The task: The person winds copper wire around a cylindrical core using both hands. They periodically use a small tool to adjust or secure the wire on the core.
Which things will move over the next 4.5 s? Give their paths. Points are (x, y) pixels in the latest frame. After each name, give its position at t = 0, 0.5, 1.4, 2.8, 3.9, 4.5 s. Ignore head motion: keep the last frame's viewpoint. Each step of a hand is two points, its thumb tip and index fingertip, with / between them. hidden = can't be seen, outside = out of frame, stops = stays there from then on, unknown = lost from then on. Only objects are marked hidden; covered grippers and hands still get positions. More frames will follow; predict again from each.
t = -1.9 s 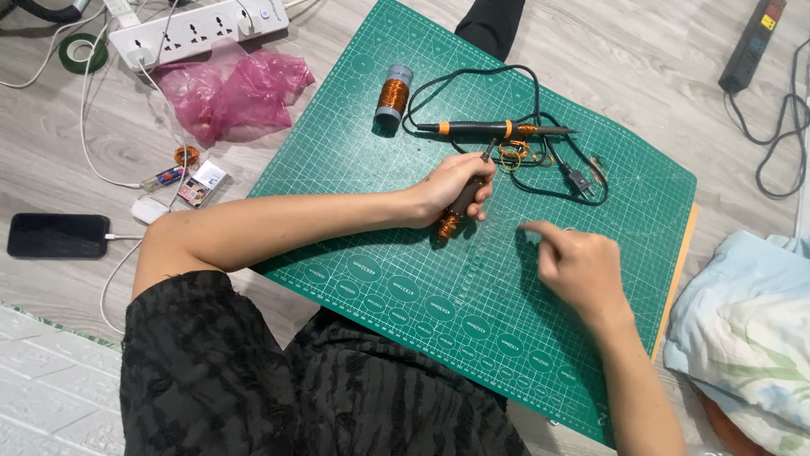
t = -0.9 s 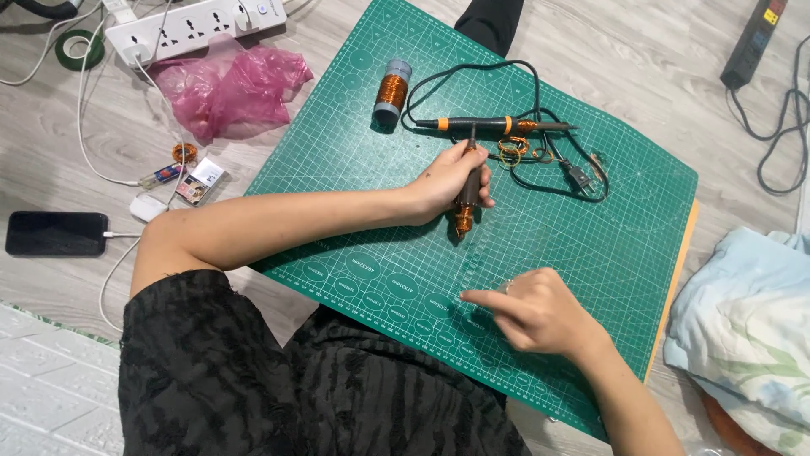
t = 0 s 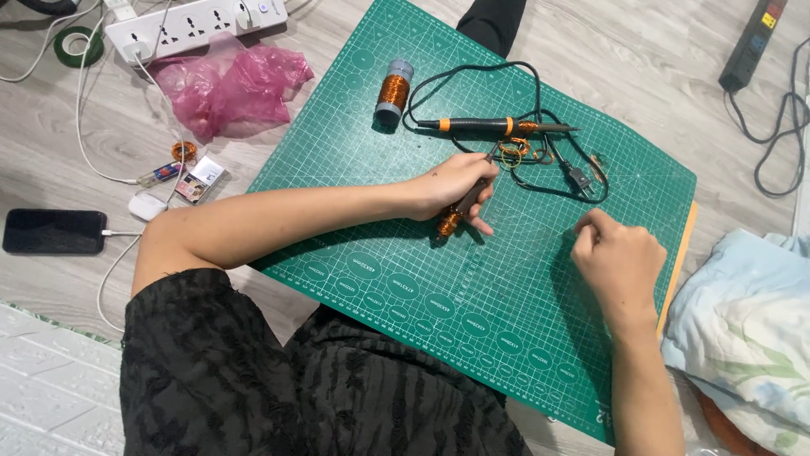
dark-handled tool wound with copper wire: (468, 199) (465, 200) (430, 100) (471, 204) (466, 191) (468, 196)
left hand: (494, 166)/(494, 181) (493, 174)/(488, 189) (451, 66)/(448, 83) (493, 182)/(493, 196) (478, 152)/(486, 167) (486, 160)/(490, 173)
right hand: (601, 232)/(585, 234) (606, 223)/(598, 215) (598, 216)/(601, 213) (503, 249)/(482, 243) (513, 268)/(485, 259) (556, 234)/(530, 226)

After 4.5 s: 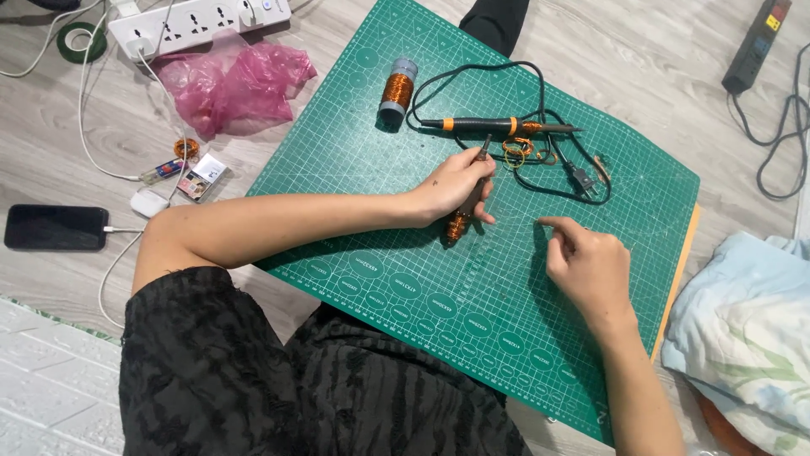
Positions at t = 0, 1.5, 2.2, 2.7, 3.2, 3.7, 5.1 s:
dark-handled tool wound with copper wire: (471, 196) (469, 194) (468, 191) (464, 183) (472, 203) (479, 215) (479, 211)
left hand: (488, 161)/(493, 174) (487, 156)/(492, 171) (485, 152)/(491, 167) (479, 147)/(484, 160) (494, 162)/(499, 180) (506, 185)/(508, 200) (501, 175)/(505, 192)
right hand: (558, 235)/(532, 227) (556, 233)/(534, 228) (504, 263)/(481, 250) (505, 264)/(482, 250) (505, 257)/(480, 248) (517, 250)/(497, 239) (518, 245)/(502, 234)

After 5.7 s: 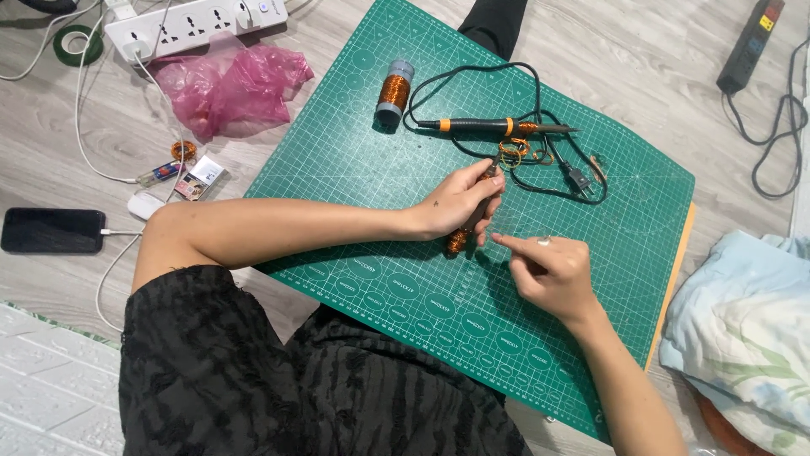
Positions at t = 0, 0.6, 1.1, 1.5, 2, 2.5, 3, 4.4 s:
right hand: (521, 246)/(497, 241) (551, 241)/(531, 244) (552, 245)/(538, 254) (558, 243)/(544, 251) (568, 238)/(550, 229) (520, 247)/(504, 224) (499, 248)/(484, 247) (497, 244)/(485, 228)

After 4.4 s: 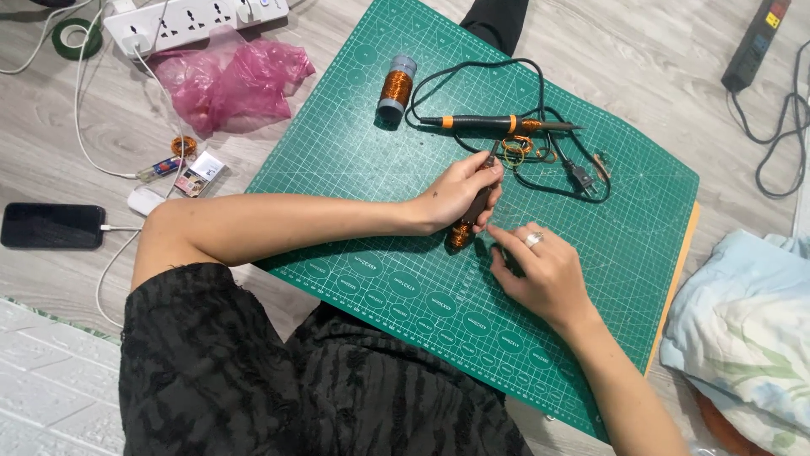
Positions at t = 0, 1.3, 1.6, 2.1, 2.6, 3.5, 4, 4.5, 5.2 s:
left hand: (496, 164)/(500, 184) (492, 160)/(501, 173) (496, 162)/(502, 178) (495, 162)/(502, 178) (495, 161)/(501, 178) (495, 162)/(500, 176) (498, 164)/(503, 181) (499, 167)/(502, 187) (487, 155)/(493, 168)
right hand: (500, 243)/(488, 227) (551, 221)/(531, 210) (547, 222)/(537, 211) (496, 235)/(491, 234) (500, 233)/(500, 236) (558, 219)/(538, 211) (519, 232)/(515, 216) (491, 238)/(491, 239) (490, 253)/(477, 256)

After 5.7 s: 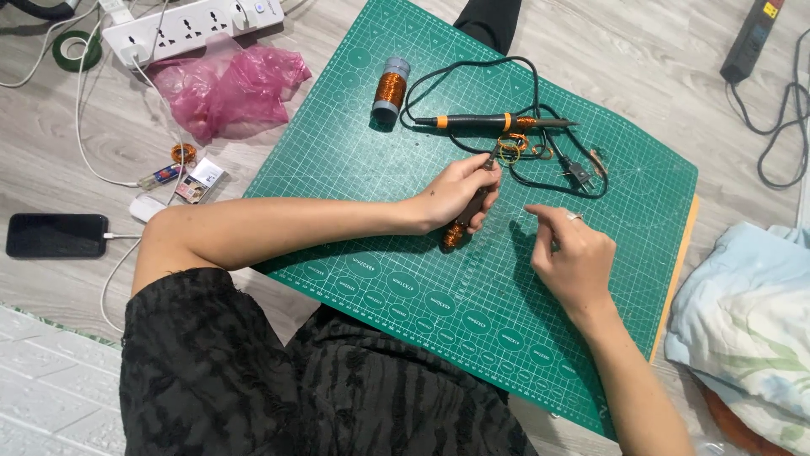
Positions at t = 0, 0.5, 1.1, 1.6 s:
right hand: (552, 216)/(531, 209) (555, 219)/(532, 211) (488, 245)/(484, 236) (473, 267)/(454, 255)

